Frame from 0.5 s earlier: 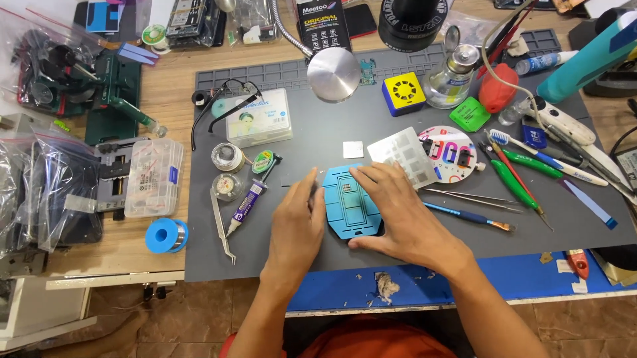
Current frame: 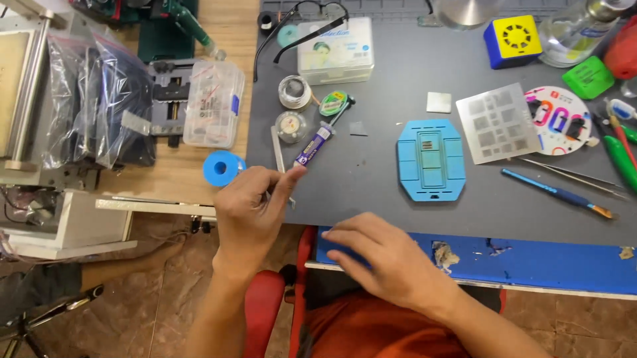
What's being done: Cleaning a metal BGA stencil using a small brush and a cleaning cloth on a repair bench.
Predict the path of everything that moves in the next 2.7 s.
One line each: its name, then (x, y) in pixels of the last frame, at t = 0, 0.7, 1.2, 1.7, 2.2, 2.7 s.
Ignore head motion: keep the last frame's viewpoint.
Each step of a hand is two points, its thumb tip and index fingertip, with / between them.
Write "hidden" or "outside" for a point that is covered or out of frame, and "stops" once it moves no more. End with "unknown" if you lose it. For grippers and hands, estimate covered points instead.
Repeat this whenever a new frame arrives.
white wooden drawer: (189, 209) (187, 234) (182, 244) (184, 263) (181, 278) (181, 278)
clear zip bag with white and black contents: hidden hidden hidden (260, 244) (223, 281) (218, 277)
left hand: (298, 173)/(283, 197) (257, 175)/(257, 167) (232, 199)/(242, 188) (272, 258)/(242, 257) (197, 264)/(192, 281) (183, 245)/(216, 247)
right hand: (328, 255)/(325, 236) (297, 266)/(302, 248) (293, 282)/(299, 274) (290, 328)/(297, 313) (283, 303)/(282, 288) (259, 278)/(259, 255)

